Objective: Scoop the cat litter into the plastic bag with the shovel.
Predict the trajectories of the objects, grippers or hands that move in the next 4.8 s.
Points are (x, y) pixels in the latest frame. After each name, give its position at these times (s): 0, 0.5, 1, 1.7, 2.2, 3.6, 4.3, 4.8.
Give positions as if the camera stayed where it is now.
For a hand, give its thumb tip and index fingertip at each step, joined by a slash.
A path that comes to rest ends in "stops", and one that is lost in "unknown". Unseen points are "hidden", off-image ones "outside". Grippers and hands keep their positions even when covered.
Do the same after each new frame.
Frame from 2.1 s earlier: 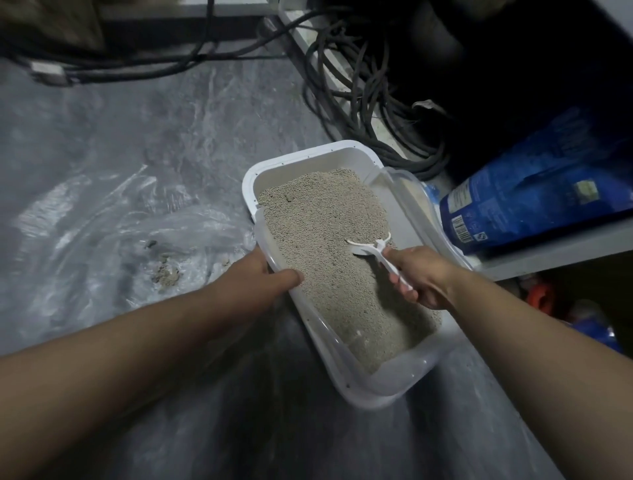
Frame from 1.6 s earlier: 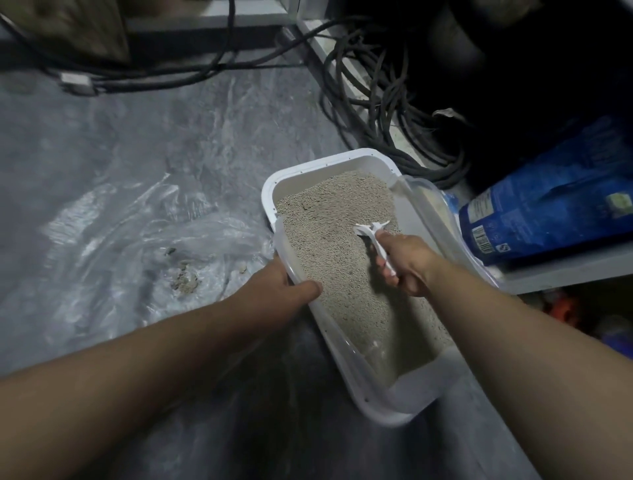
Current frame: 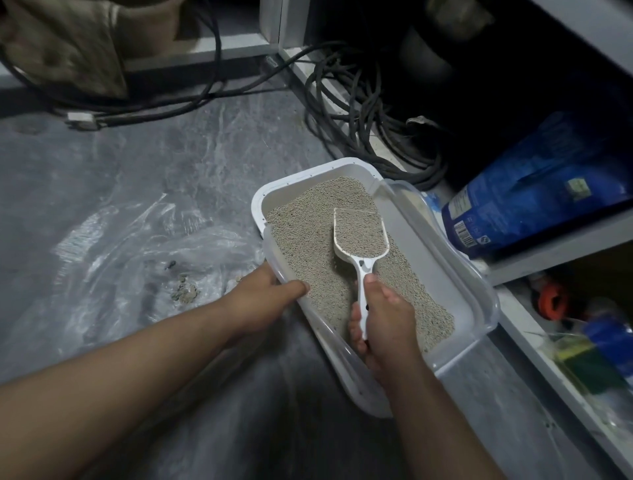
white slotted litter scoop: (363, 259) (369, 262) (366, 258) (367, 259) (364, 321) (323, 241) (342, 261) (358, 266)
white litter box with clear rim: (370, 281) (371, 282) (371, 282) (369, 281) (365, 279) (360, 272) (368, 280) (369, 283)
left hand: (306, 285)/(306, 272) (309, 287)/(307, 268) (309, 286)/(306, 269) (304, 284)/(304, 266) (305, 280)/(306, 262) (302, 280)/(304, 275) (304, 278)/(299, 272) (304, 279)/(300, 260)
right hand: (368, 274)/(354, 290) (372, 277)/(360, 291) (373, 276)/(358, 295) (371, 278)/(356, 294) (375, 330)/(365, 342) (329, 240)/(316, 261) (351, 277)/(342, 303) (365, 282)/(355, 308)

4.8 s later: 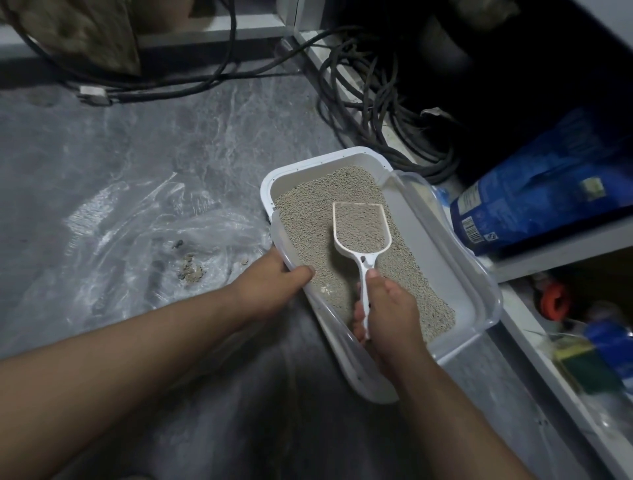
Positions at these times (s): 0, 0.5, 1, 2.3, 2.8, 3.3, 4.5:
white slotted litter scoop: (365, 254) (377, 253) (382, 254) (383, 254) (378, 259) (366, 247) (212, 282)
clear plastic bag: (176, 253) (176, 253) (176, 253) (176, 253) (176, 253) (176, 253) (174, 275)
left hand: (310, 264)/(307, 246) (311, 262)/(308, 247) (313, 263)/(307, 249) (250, 297)/(219, 250) (210, 306)/(186, 268) (195, 304)/(183, 268) (153, 292)/(153, 259)
right hand: (371, 271)/(359, 296) (384, 269)/(365, 288) (388, 269)/(375, 294) (386, 274)/(369, 289) (378, 279)/(369, 295) (370, 276)/(351, 285) (224, 314)/(233, 312)

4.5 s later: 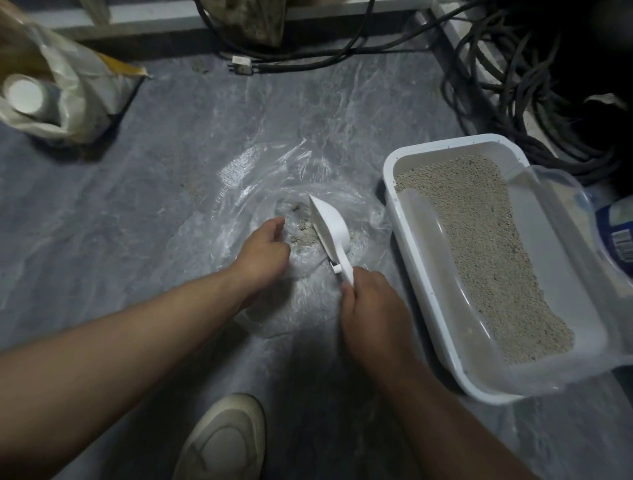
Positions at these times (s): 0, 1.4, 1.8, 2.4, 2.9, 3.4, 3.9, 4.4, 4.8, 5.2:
white slotted litter scoop: (336, 247) (464, 205) (437, 202) (497, 210) (477, 209) (497, 184) (525, 256) (512, 312) (477, 289) (478, 290)
clear plastic bag: (297, 236) (302, 220) stops
white litter box with clear rim: (502, 265) (490, 267) (486, 265) (485, 265) (485, 265) (487, 266) (489, 266) (488, 265) (490, 267) (500, 256)
left hand: (280, 248)/(279, 219) (438, 245)/(430, 235) (431, 248)/(427, 244) (432, 246)/(432, 244) (432, 248)/(435, 245) (432, 247)/(429, 245) (431, 249)/(429, 242) (434, 249)/(436, 241) (434, 249)/(429, 241) (442, 248)/(426, 223)
right hand: (346, 279)/(349, 279) (485, 234)/(484, 222) (471, 223)/(460, 207) (533, 243)/(517, 222) (493, 229)/(491, 216) (516, 206)/(515, 201) (552, 279)/(543, 283) (538, 326)/(526, 330) (486, 301)/(471, 309) (505, 265)/(510, 267)

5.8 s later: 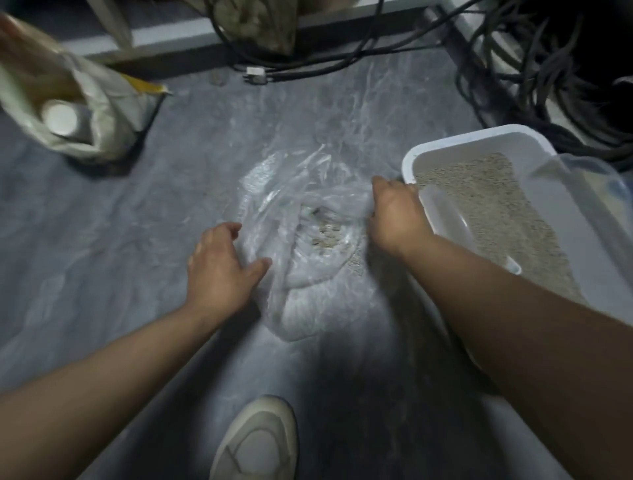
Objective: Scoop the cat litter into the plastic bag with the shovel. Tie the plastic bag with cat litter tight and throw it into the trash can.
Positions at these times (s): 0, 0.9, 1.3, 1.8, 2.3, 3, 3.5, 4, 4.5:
clear plastic bag: (312, 242) (309, 230) (320, 200) hidden hidden hidden hidden hidden hidden
left hand: (270, 263)/(237, 234) (245, 247)/(240, 250) (227, 171)/(220, 176) unknown
right hand: (386, 210)/(377, 189) (384, 172)/(395, 176) (407, 136)/(405, 130) unknown

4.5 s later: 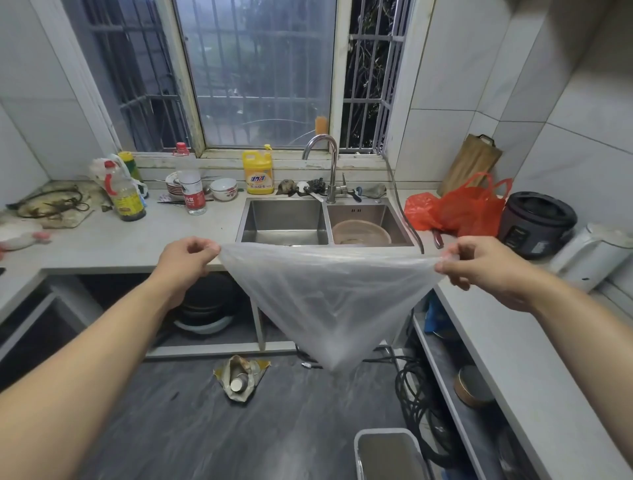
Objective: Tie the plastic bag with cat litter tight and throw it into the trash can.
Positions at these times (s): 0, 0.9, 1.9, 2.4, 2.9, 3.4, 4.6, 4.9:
clear plastic bag: (331, 297) (317, 255) (294, 270) (304, 304) (348, 292) (356, 283) (304, 332) (223, 337)
left hand: (216, 247)/(217, 247) (200, 173)/(217, 170) (328, 194)/(331, 190) (308, 191)/(326, 201) (324, 265)/(315, 239) (347, 228)/(342, 221) (337, 294)/(310, 239) (240, 290)/(249, 262)
right hand: (436, 271)/(440, 267) (447, 199)/(421, 193) (329, 209)/(324, 166) (339, 208)/(343, 212) (378, 215)/(386, 224) (413, 217)/(419, 226) (302, 271)/(298, 260) (209, 273)/(206, 271)

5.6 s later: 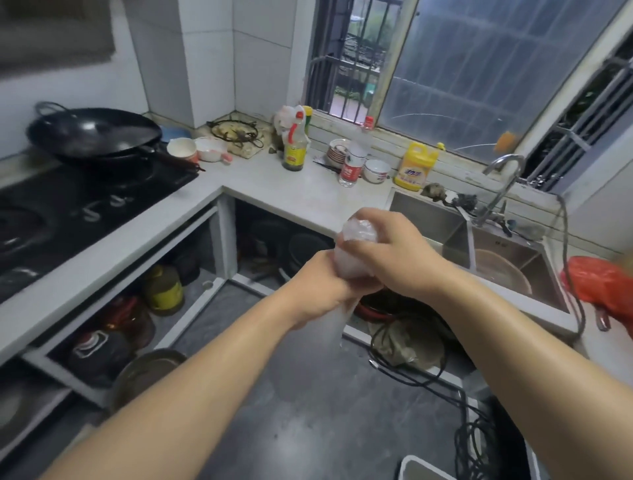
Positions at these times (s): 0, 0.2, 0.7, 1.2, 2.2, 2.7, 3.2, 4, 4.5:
clear plastic bag: (331, 307) (313, 279) (283, 308) (257, 306) (197, 302) (187, 306) (196, 301) (97, 373) outside
left hand: (378, 287)/(375, 285) (350, 262)/(344, 274) (322, 256)/(304, 272) (291, 263)/(279, 280) (196, 218)/(193, 262) (187, 234)/(186, 279) (195, 251)/(222, 264) (164, 393)/(134, 378) outside
right hand: (337, 237)/(344, 243) (316, 209)/(326, 204) (292, 169)/(299, 178) (246, 233)/(283, 239) (188, 339)/(210, 332) (177, 344)/(207, 347) (171, 350)/(164, 316) (19, 402)/(70, 404) outside

